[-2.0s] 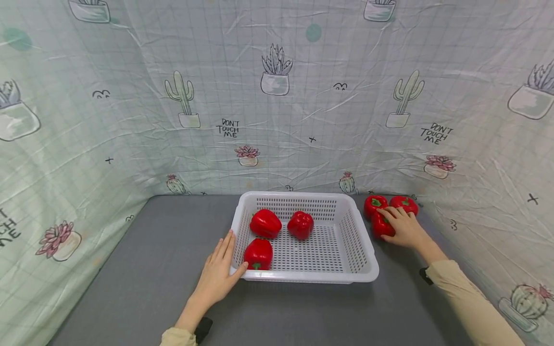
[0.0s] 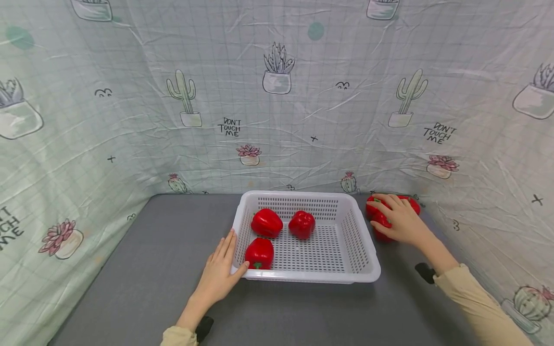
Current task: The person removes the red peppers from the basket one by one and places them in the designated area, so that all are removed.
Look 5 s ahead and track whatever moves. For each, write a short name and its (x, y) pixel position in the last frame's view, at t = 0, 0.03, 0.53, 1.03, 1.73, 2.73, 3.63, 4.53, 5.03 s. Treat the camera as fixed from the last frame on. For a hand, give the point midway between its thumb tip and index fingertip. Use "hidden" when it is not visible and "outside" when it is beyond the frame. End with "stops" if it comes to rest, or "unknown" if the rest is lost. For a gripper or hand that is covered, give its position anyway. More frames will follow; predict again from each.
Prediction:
red bell pepper: (301, 225) (301, 225) (301, 225) (301, 225) (301, 225) (301, 226) (302, 227) (303, 223) (312, 219)
right hand: (371, 215) (370, 215) (352, 203) (318, 198) (292, 207) (293, 229) (298, 232) (295, 230) (303, 227)

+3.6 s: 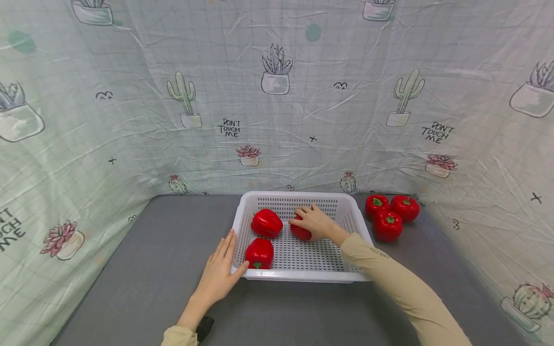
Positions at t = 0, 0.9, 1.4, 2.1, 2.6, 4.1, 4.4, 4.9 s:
red bell pepper: (301, 227) (302, 223) (311, 219) (345, 223) (366, 224) (423, 225) (421, 226) (417, 227)
right hand: (297, 232) (295, 230) (302, 227) (339, 228) (363, 227) (420, 220) (417, 225) (413, 228)

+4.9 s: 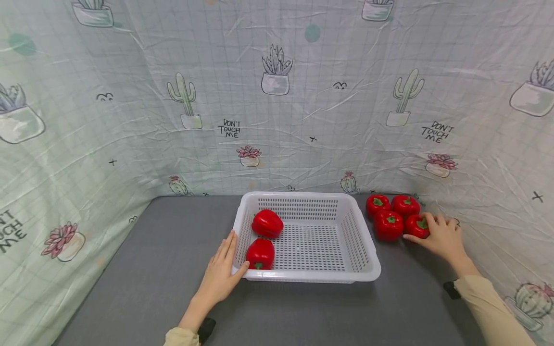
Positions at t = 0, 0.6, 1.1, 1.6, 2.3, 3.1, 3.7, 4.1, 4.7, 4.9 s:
right hand: (413, 228) (411, 230) (410, 229) (411, 228) (412, 227) (383, 215) (342, 210) (316, 211) (282, 217) (275, 217)

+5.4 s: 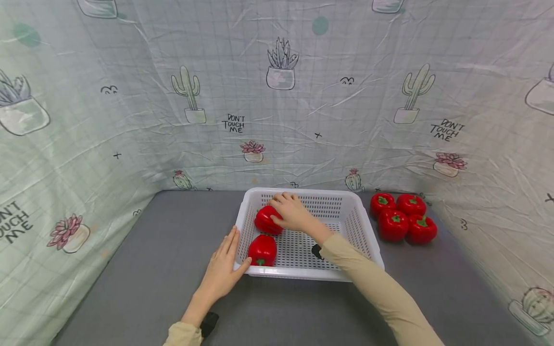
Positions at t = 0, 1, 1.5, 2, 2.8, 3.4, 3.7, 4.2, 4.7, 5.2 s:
red bell pepper: (269, 220) (268, 220) (272, 223) (274, 224) (275, 222) (283, 219) (288, 220) (301, 219) (330, 220) (355, 225)
right hand: (267, 211) (261, 219) (266, 225) (268, 226) (270, 225) (276, 224) (281, 226) (294, 226) (322, 227) (346, 229)

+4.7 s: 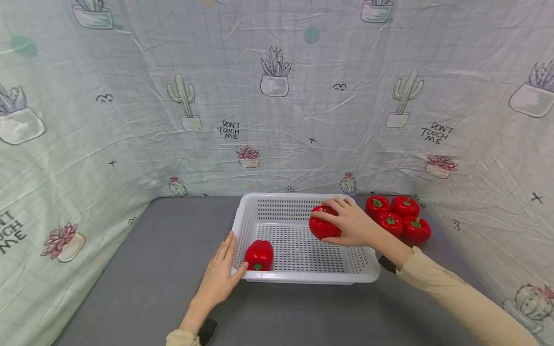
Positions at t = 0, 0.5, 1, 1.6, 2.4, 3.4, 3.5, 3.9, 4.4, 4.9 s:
red bell pepper: (325, 223) (349, 228) (371, 230) (390, 235) (399, 248) stops
right hand: (317, 230) (341, 231) (365, 230) (388, 234) (393, 248) (392, 255) (393, 255) (391, 255) (392, 251) (380, 243)

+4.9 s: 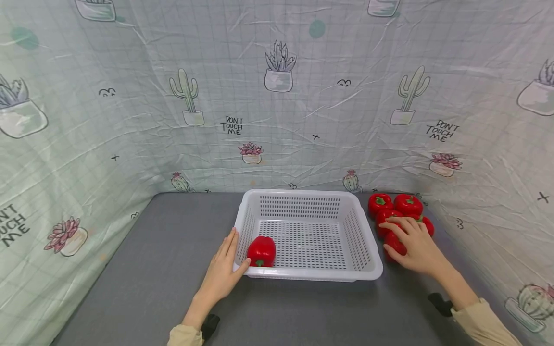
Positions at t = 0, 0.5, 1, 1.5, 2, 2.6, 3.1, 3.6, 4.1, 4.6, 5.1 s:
red bell pepper: (261, 252) (261, 252) (261, 252) (261, 252) (261, 252) (261, 252) (261, 252) (262, 253) (264, 254) (267, 253) (274, 254)
right hand: (383, 241) (367, 238) (342, 238) (310, 235) (288, 232) (270, 246) (262, 254) (258, 261) (258, 263) (262, 262) (268, 261)

